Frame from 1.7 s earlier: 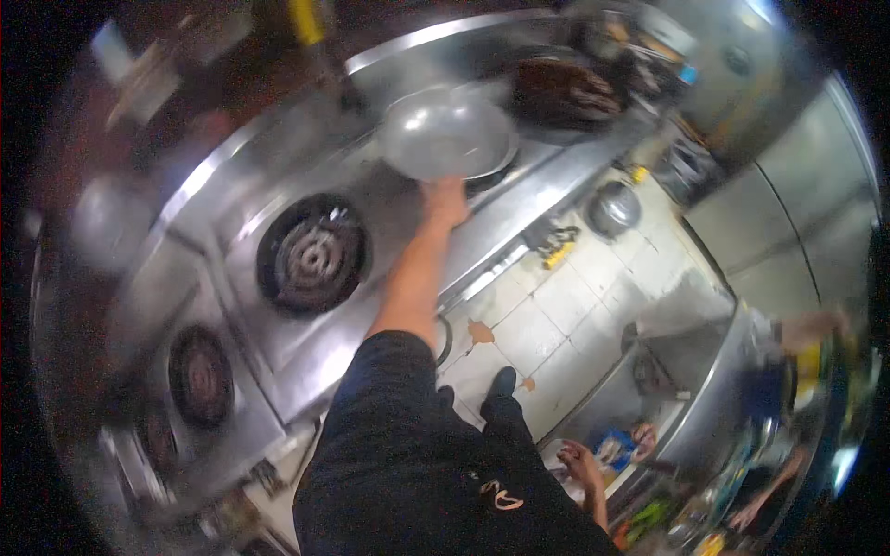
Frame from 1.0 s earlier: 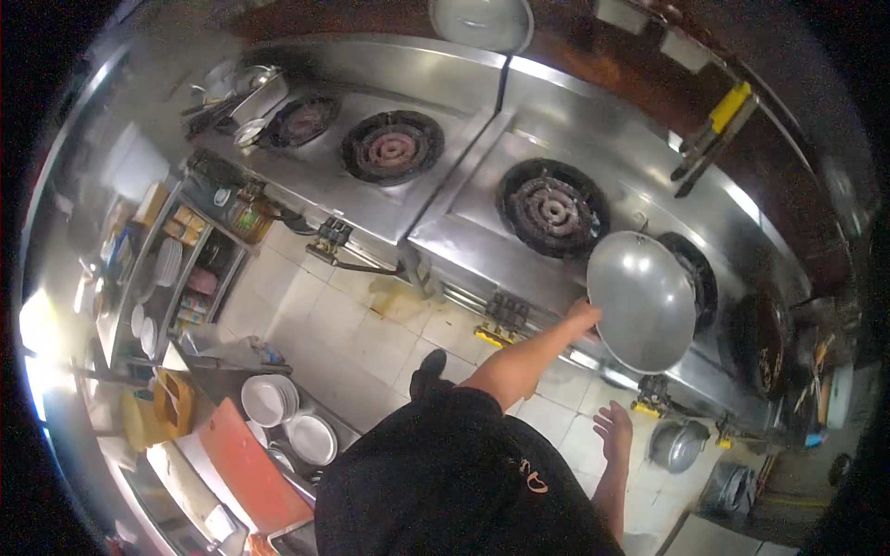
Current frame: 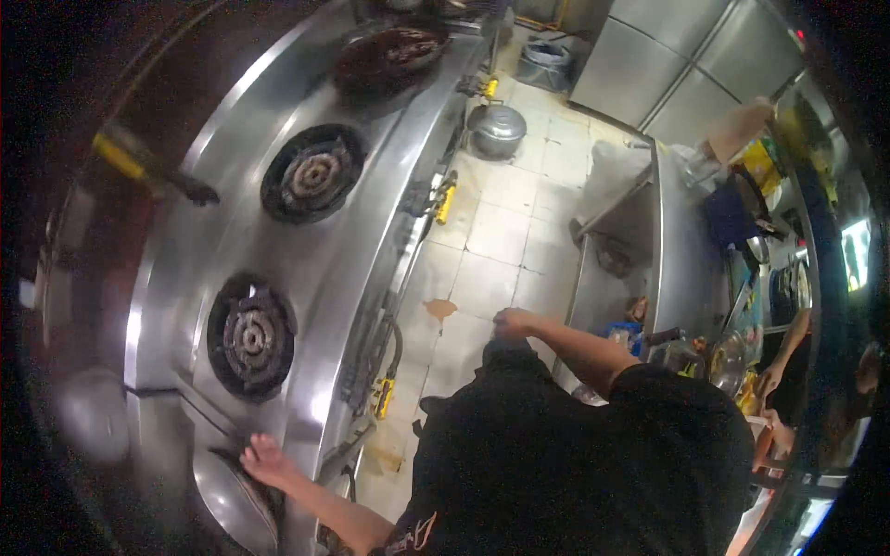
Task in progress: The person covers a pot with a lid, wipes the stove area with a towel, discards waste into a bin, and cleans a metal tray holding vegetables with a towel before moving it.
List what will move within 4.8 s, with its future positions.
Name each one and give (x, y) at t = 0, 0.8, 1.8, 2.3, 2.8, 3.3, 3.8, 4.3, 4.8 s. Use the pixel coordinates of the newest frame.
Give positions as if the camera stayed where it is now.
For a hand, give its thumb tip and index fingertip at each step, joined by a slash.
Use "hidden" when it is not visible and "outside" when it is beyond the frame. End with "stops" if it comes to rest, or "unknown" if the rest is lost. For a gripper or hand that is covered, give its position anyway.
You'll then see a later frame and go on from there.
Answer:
aluminium pot with lid: (496, 129) (496, 129) (496, 129) (496, 129) (496, 129) (489, 131) (492, 136) (506, 140) (552, 119)
left hand: (245, 454)/(247, 443) (500, 157)/(492, 153) (520, 103)/(512, 107) (535, 119)/(536, 127) (550, 129)/(552, 137) (500, 142)/(503, 155) (496, 148)/(501, 156) (514, 160)/(514, 166) (571, 144)/(573, 148)
right hand: (497, 333)/(494, 325) (560, 173)/(559, 173) (553, 67)/(550, 69) (527, 65)/(523, 69) (509, 86)/(509, 89) (479, 102)/(480, 103) (480, 113)/(484, 116) (496, 112)/(496, 113) (532, 92)/(529, 91)

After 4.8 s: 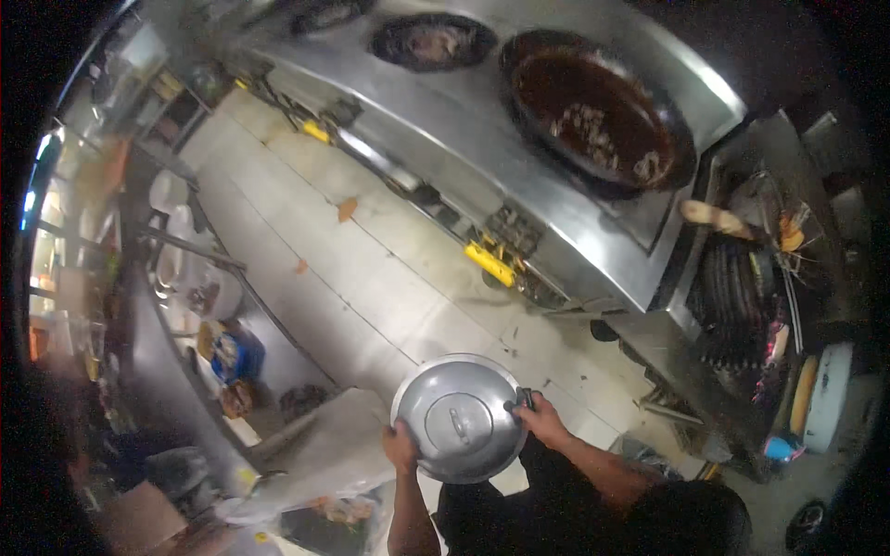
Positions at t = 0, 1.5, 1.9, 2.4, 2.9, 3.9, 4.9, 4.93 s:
aluminium pot with lid: (459, 420) outside (433, 1) outside stops
left hand: (397, 419)/(400, 425) outside/(336, 15) outside outside (299, 84)/(289, 87) (258, 173)/(253, 176) (260, 203)/(256, 206) (261, 201)/(257, 203)
right hand: (515, 408)/(525, 409) outside outside (430, 12)/(452, 12) (505, 289)/(513, 297) (504, 252)/(503, 262) (474, 298)/(502, 302) (473, 297)/(500, 300)

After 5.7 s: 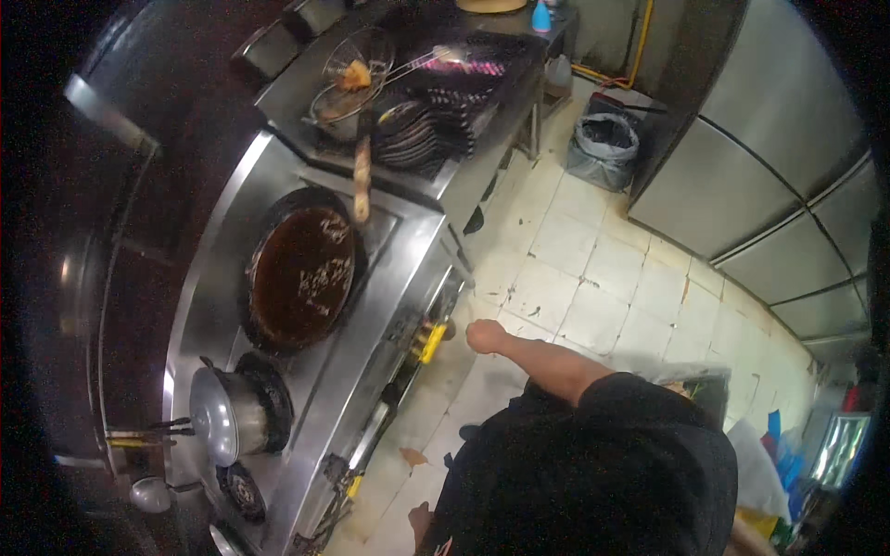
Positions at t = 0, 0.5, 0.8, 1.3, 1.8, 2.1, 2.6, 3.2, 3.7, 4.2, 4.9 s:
thin bent wire lighting rod: hidden (551, 189) hidden hidden hidden hidden hidden hidden hidden (409, 313) (399, 317)
left hand: (434, 506)/(428, 506) (447, 450)/(442, 451) (450, 421)/(443, 417) (529, 390)/(527, 396) (560, 382)/(554, 388) (557, 372)/(558, 378) (547, 367)/(552, 372) (462, 381)/(468, 390) (536, 450)/(536, 451) (541, 453)/(542, 453) (528, 478)/(533, 478)
right hand: (476, 339)/(480, 339) (582, 177)/(581, 180) (568, 41)/(571, 45) (438, 29)/(441, 30) (418, 30)/(419, 32) (432, 40)/(434, 39) (425, 25)/(427, 24) outside (456, 128)/(455, 137) (409, 288)/(410, 286) (406, 292)/(409, 288)

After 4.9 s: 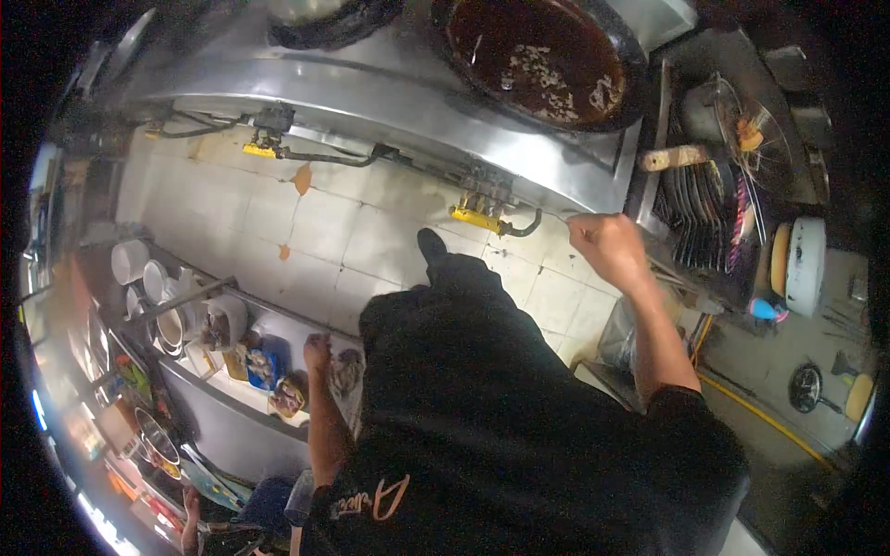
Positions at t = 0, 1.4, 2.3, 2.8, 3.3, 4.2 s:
left hand: (326, 335)/(325, 339) (246, 313)/(244, 308) (182, 274)/(185, 283) (120, 215)/(122, 220) (120, 250)/(120, 252) (84, 141)/(84, 144)
right hand: (582, 227)/(585, 229) (455, 265)/(474, 244) (124, 181)/(125, 174) (132, 149)/(139, 141) (112, 123)/(119, 119) (147, 145)/(155, 138)

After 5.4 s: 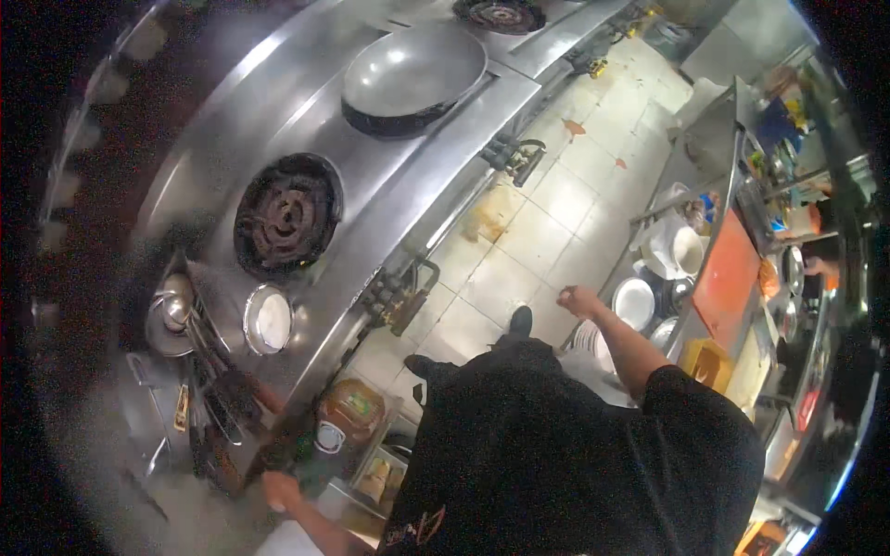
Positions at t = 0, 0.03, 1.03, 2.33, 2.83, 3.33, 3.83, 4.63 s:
left hand: (282, 472)/(279, 478) (285, 476)/(282, 483) (354, 318)/(354, 317) (274, 433)/(253, 436) (315, 463)/(311, 456) (411, 237)/(407, 235) (426, 168)/(420, 168) (573, 38)/(569, 36)
right hand: (562, 305)/(566, 300) (564, 301)/(567, 297) (605, 278)/(608, 284) (546, 311)/(551, 309) (532, 283)/(534, 283) (598, 275)/(598, 273) (610, 216)/(609, 215) (659, 172)/(657, 176)

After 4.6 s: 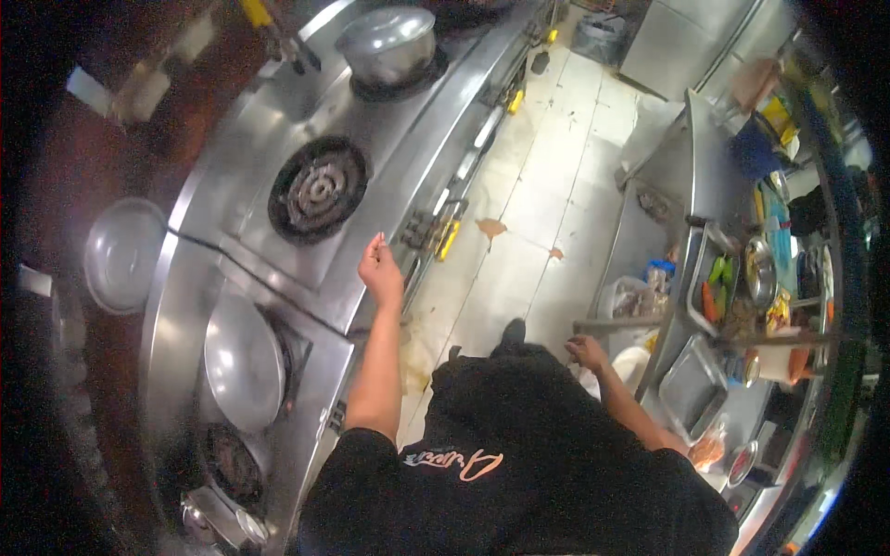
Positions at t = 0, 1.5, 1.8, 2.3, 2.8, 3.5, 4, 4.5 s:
thin wire lighting rod with wick tip: hidden hidden (528, 34) (484, 62) (491, 236) (493, 444) (449, 494) outside
left hand: (383, 245)/(381, 236) (482, 56)/(484, 57) (480, 44)/(482, 44) (476, 68)/(471, 66) (528, 265)/(519, 271) (525, 439)/(516, 445) (482, 489)/(477, 490) outside
right hand: (567, 347)/(568, 345) (615, 232)/(617, 238) (606, 208)/(608, 217) (590, 145)/(593, 147) (548, 152)/(548, 154) (475, 281)/(470, 280) (412, 428)/(410, 423) (398, 509)/(395, 504)

